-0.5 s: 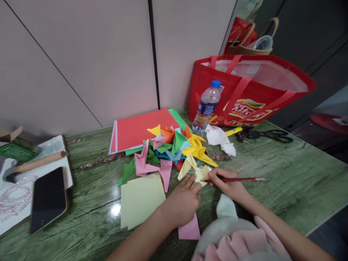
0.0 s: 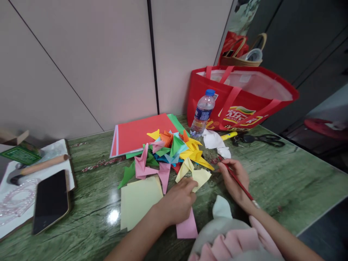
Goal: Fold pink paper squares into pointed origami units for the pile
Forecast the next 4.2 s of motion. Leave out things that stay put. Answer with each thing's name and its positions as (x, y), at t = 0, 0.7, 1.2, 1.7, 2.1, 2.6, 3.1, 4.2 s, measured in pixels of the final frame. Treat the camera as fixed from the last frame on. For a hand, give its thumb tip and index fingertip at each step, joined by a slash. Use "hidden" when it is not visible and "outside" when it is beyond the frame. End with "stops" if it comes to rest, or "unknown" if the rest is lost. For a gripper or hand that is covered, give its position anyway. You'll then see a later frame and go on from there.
red pencil: (238, 182) (228, 175) (221, 170) stops
pale yellow origami unit: (201, 178) (200, 184) (210, 147) (212, 163) stops
pink paper square: (187, 227) (98, 193) (115, 183) (115, 180) (142, 185) (140, 193) (138, 192) (135, 185)
left hand: (190, 199)/(193, 204) (109, 194)/(110, 194) (114, 190)/(116, 185) (120, 186)/(121, 183) (143, 193)/(144, 191) (138, 190)/(138, 201) (127, 187)/(130, 191) (132, 192)/(132, 180)
right hand: (221, 164)/(221, 163) (209, 178)/(212, 180) (216, 152)/(218, 155) (123, 191)/(127, 184) (144, 179)/(147, 176) (140, 186)/(141, 179) (141, 184)/(141, 178) (141, 181)/(144, 183)

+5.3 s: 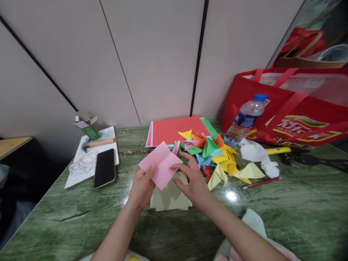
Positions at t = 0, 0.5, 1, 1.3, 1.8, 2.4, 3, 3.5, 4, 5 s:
pink paper square: (161, 165) (164, 166) (168, 168) (173, 163) (174, 164) (173, 164) (172, 165) (172, 165) (169, 169) (170, 165)
left hand: (159, 164)/(160, 161) (161, 165)/(166, 161) (166, 171)/(172, 164) (170, 175)/(171, 165) (170, 173)/(172, 169) (170, 175)/(172, 170) (170, 177)/(173, 173) (171, 177)/(173, 175) (171, 182)/(176, 178) (169, 173)/(171, 171)
right hand: (177, 180)/(170, 170) (166, 188)/(167, 184) (169, 181)/(170, 179) (172, 175)/(176, 174) (173, 174)/(181, 174) (174, 174)/(180, 174) (173, 175)/(179, 174) (174, 175)/(178, 173) (171, 179)/(177, 177) (173, 174)/(184, 156)

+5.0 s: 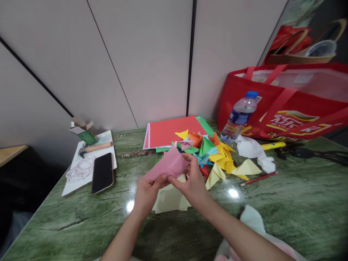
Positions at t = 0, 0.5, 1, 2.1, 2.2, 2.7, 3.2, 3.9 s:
pink paper square: (167, 166) (167, 164) (161, 161) (165, 168) (168, 174) (165, 176) (167, 182) (175, 195)
left hand: (167, 175)/(169, 173) (168, 174)/(168, 168) (164, 170)/(165, 166) (163, 173)/(162, 170) (167, 177)/(165, 174) (163, 173)/(160, 171) (169, 179)/(165, 178) (174, 181)/(173, 186)
right hand: (170, 175)/(181, 156) (173, 176)/(185, 150) (174, 174)/(181, 152) (177, 165)/(182, 152) (176, 167)/(183, 151) (171, 180)/(168, 169) (171, 178)/(171, 167) (173, 172)/(172, 170)

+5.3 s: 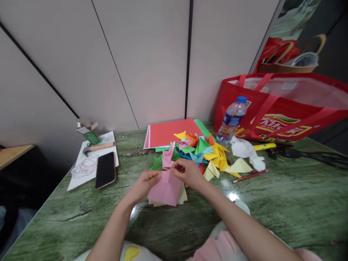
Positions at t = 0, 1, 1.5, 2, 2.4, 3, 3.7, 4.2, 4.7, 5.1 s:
pink paper square: (166, 188) (163, 184) (160, 184) (163, 184) (162, 185) (163, 186) (165, 189) stops
left hand: (165, 177)/(167, 180) (162, 170)/(163, 175) (160, 168)/(162, 172) (162, 169)/(163, 176) (163, 171)/(163, 177) (164, 173)/(162, 177) (167, 178)/(165, 180) (168, 180)/(165, 180) (167, 178)/(166, 183) (167, 177)/(165, 184)
right hand: (174, 170)/(172, 172) (169, 170)/(162, 162) (166, 172)/(158, 170) (165, 171)/(168, 172) (165, 174)/(168, 170) (165, 175)/(169, 170) (165, 174)/(161, 170) (165, 175)/(162, 170) (165, 175)/(161, 171) (165, 175)/(162, 168)

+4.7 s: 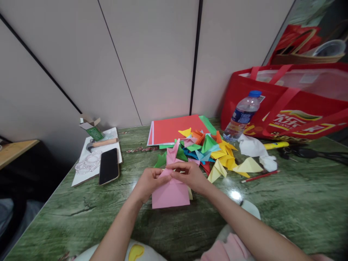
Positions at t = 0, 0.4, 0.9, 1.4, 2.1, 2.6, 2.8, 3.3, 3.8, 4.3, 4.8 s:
pink paper square: (171, 191) (171, 191) (173, 191) (174, 192) (175, 198) (169, 191) (165, 189) (161, 182) (166, 182) (168, 177) (168, 179)
left hand: (173, 177)/(171, 182) (173, 176)/(170, 182) (176, 178)/(171, 185) (176, 177)/(172, 183) (171, 172)/(161, 183) (165, 167)/(154, 179) (162, 165)/(152, 178) (156, 160)/(153, 172) (160, 161)/(161, 174) (163, 163)/(165, 167) (165, 164)/(166, 171)
right hand: (170, 173)/(166, 169) (170, 173)/(167, 166) (171, 170)/(171, 172) (171, 169)/(173, 174) (171, 174)/(176, 178) (174, 174)/(177, 178) (174, 174)/(177, 177) (174, 167)/(174, 167) (172, 176)/(170, 170) (172, 170)/(175, 165) (171, 175)/(173, 164)

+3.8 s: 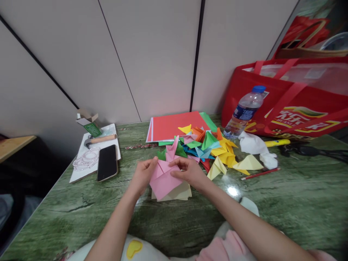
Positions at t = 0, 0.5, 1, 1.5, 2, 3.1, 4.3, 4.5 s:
pink paper square: (164, 179) (167, 174) (167, 176) (166, 178) (165, 183) (172, 186) (170, 173) (171, 172)
left hand: (159, 158)/(159, 171) (162, 160)/(164, 164) (163, 161)/(165, 168) (163, 162)/(164, 171) (167, 165)/(164, 174) (175, 174)/(164, 184) (167, 163)/(166, 175) (169, 165)/(169, 167)
right hand: (171, 173)/(169, 167) (171, 167)/(174, 162) (170, 172)/(172, 161) (169, 173)/(169, 168) (169, 170)/(169, 168) (170, 165)/(173, 171) (172, 163)/(173, 161) (174, 161)/(174, 162)

